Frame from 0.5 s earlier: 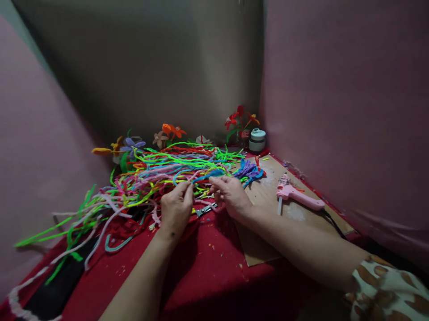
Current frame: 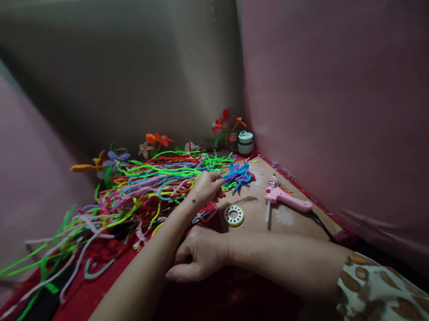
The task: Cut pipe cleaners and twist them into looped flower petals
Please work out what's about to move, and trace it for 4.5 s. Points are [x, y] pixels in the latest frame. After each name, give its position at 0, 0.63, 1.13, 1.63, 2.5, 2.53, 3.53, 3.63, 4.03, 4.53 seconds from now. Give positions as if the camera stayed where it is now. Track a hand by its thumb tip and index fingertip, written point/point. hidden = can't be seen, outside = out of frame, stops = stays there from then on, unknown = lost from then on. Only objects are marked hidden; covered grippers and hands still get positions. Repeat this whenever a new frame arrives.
long blue pipe cleaner: hidden hidden hidden hidden [168, 183] [168, 183] [175, 180] [175, 185] [186, 182] [172, 182]
left hand: [225, 181]/[222, 189] [222, 183]/[221, 189] [143, 179]/[148, 179] [172, 185]/[176, 180] [168, 200]/[172, 185] [167, 200]/[172, 185] [168, 192]/[169, 175] [160, 189]/[171, 181] [156, 183]/[170, 187] [136, 180]/[145, 181]
right hand: [166, 282]/[189, 273] [169, 274]/[191, 267] [172, 270]/[192, 266] [170, 260]/[191, 258] [175, 182]/[173, 185] [175, 182]/[174, 185] [180, 178]/[182, 172] [181, 183]/[182, 177] [207, 164]/[208, 163] [205, 162]/[204, 163]

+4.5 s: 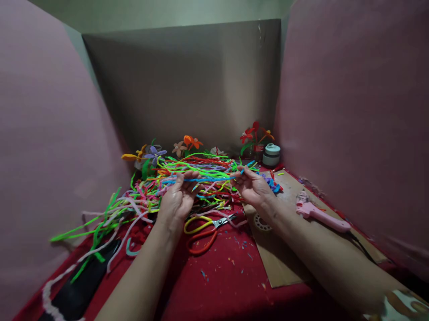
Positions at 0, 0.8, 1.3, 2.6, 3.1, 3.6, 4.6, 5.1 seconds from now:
long blue pipe cleaner: [213, 179] [275, 225] [237, 242] [260, 233] [259, 228] [257, 235] [262, 229] [265, 228]
red and yellow scissors: [209, 229] [209, 229] [209, 229] [210, 228] [198, 225] [190, 213] [207, 206] [211, 205]
left hand: [183, 173]/[190, 175] [185, 173]/[189, 173] [212, 187]/[210, 195] [209, 229]/[207, 223] [195, 224]/[201, 218] [189, 217]/[196, 210] [197, 212]/[207, 200] [197, 215]/[210, 198]
right hand: [243, 166]/[244, 167] [255, 157]/[253, 165] [217, 202]/[222, 206] [232, 201]/[232, 198] [237, 189]/[241, 188] [230, 201]/[232, 200] [233, 199]/[235, 197] [234, 199]/[235, 199]

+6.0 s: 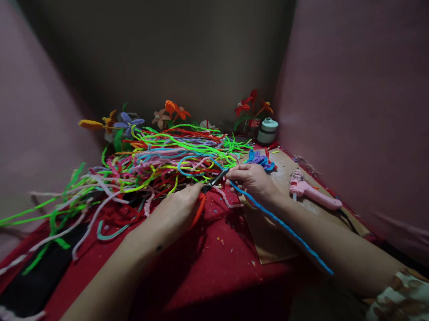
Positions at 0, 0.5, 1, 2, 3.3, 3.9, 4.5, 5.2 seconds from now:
long blue pipe cleaner: [269, 215] [275, 212] [276, 214] [250, 242] [243, 243] [246, 233] [249, 218] [252, 216]
red and yellow scissors: [204, 190] [207, 194] [196, 181] [195, 211] [195, 211] [195, 211] [200, 208] [189, 183]
left hand: [197, 198]/[206, 190] [210, 206]/[214, 202] [195, 195]/[202, 175] [197, 172]/[204, 175] [204, 182]/[200, 184] [194, 174]/[194, 181] [195, 209]/[197, 205] [185, 192]/[190, 184]
right hand: [227, 176]/[228, 179] [228, 176]/[230, 178] [229, 173]/[233, 174] [206, 201]/[217, 202] [211, 196]/[215, 198] [214, 192]/[221, 193] [225, 178]/[229, 176] [230, 172]/[234, 173]

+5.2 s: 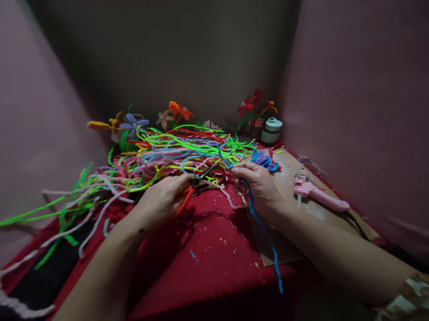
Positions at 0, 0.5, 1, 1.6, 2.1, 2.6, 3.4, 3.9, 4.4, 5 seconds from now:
long blue pipe cleaner: [255, 217] [255, 216] [255, 216] [254, 217] [254, 217] [254, 216] [254, 217] [253, 217] [256, 216] [249, 231]
red and yellow scissors: [192, 183] [200, 186] [202, 186] [202, 186] [199, 181] [203, 186] [203, 188] [190, 174] [201, 187] [199, 209]
left hand: [189, 191]/[194, 184] [190, 191]/[199, 180] [188, 192]/[199, 179] [190, 193]/[200, 181] [192, 190]/[199, 183] [190, 195]/[200, 180] [196, 197]/[200, 193] [193, 188]/[194, 179] [196, 197]/[193, 196] [212, 184]/[213, 186]
right hand: [234, 171]/[238, 173] [232, 173]/[236, 174] [231, 174]/[235, 177] [230, 175]/[233, 179] [231, 175]/[235, 179] [233, 176]/[234, 175] [230, 177]/[233, 179] [228, 176]/[231, 179] [230, 173]/[234, 173] [217, 194]/[219, 195]

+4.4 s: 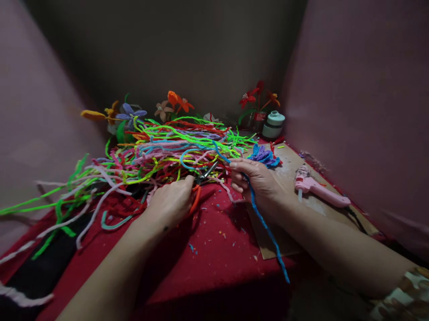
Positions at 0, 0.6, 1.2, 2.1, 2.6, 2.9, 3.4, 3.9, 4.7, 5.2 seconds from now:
long blue pipe cleaner: [256, 210] [249, 225] [244, 229] [243, 227] [237, 221] [240, 216] [244, 207] [244, 208] [241, 217] [234, 238]
red and yellow scissors: [200, 181] [198, 203] [198, 203] [198, 203] [200, 200] [202, 186] [205, 173] [205, 175] [191, 166] [183, 171]
left hand: [194, 191]/[191, 190] [212, 177]/[212, 179] [212, 181]/[212, 179] [205, 179]/[205, 184] [202, 200]/[198, 195] [196, 192]/[195, 188] [194, 184]/[201, 169] [193, 186]/[201, 170] [202, 181]/[201, 172] [209, 180]/[202, 167]
right hand: [230, 167]/[235, 166] [217, 187]/[219, 188] [214, 191]/[216, 195] [218, 187]/[221, 191] [222, 179]/[222, 182] [229, 170]/[229, 173] [235, 162]/[236, 165] [234, 164]/[234, 166] [229, 170]/[227, 166] [212, 192]/[210, 194]

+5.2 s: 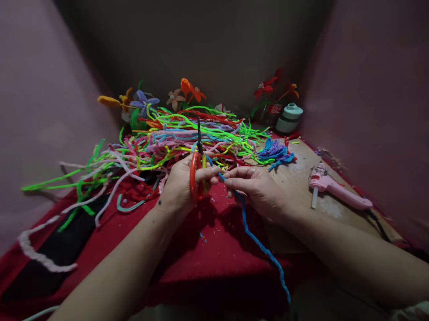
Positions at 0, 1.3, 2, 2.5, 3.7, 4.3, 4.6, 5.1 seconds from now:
long blue pipe cleaner: [246, 229] [256, 227] [257, 224] [253, 225] [266, 211] [266, 212] [266, 212] [259, 220]
red and yellow scissors: [199, 158] [195, 157] [200, 158] [201, 158] [219, 168] [220, 171] [220, 171] [205, 157]
left hand: [223, 170]/[215, 156] [215, 165]/[212, 157] [219, 167]/[217, 153] [222, 169]/[218, 154] [208, 177]/[216, 162] [213, 178]/[217, 167] [214, 179]/[218, 170] [227, 167]/[221, 162]
right hand: [225, 182]/[223, 184] [226, 187]/[225, 187] [228, 188]/[231, 190] [227, 182]/[227, 182] [248, 158]/[250, 158] [248, 158]/[249, 158] [247, 157]/[249, 158] [231, 177]/[229, 177]

